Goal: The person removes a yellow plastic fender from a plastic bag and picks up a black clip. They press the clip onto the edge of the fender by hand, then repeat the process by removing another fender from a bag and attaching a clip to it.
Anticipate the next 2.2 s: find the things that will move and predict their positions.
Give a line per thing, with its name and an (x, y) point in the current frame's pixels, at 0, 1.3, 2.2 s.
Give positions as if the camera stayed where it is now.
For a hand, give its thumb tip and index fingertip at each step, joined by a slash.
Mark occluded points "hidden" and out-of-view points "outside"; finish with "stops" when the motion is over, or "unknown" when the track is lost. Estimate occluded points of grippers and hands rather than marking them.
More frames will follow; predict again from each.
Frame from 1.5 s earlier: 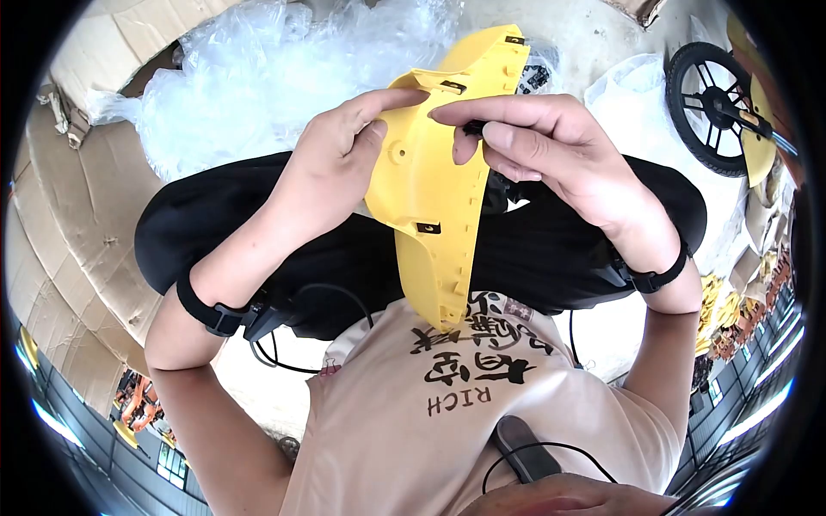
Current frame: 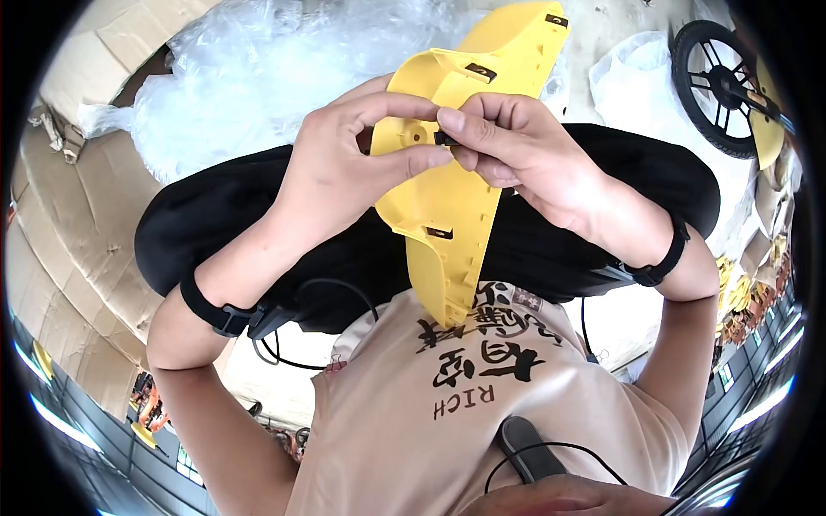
left hand: (432, 153)/(428, 114) (426, 137)/(419, 135) (421, 134)/(419, 137)
right hand: (452, 111)/(453, 142) (450, 129)/(443, 122) (447, 149)/(442, 117)

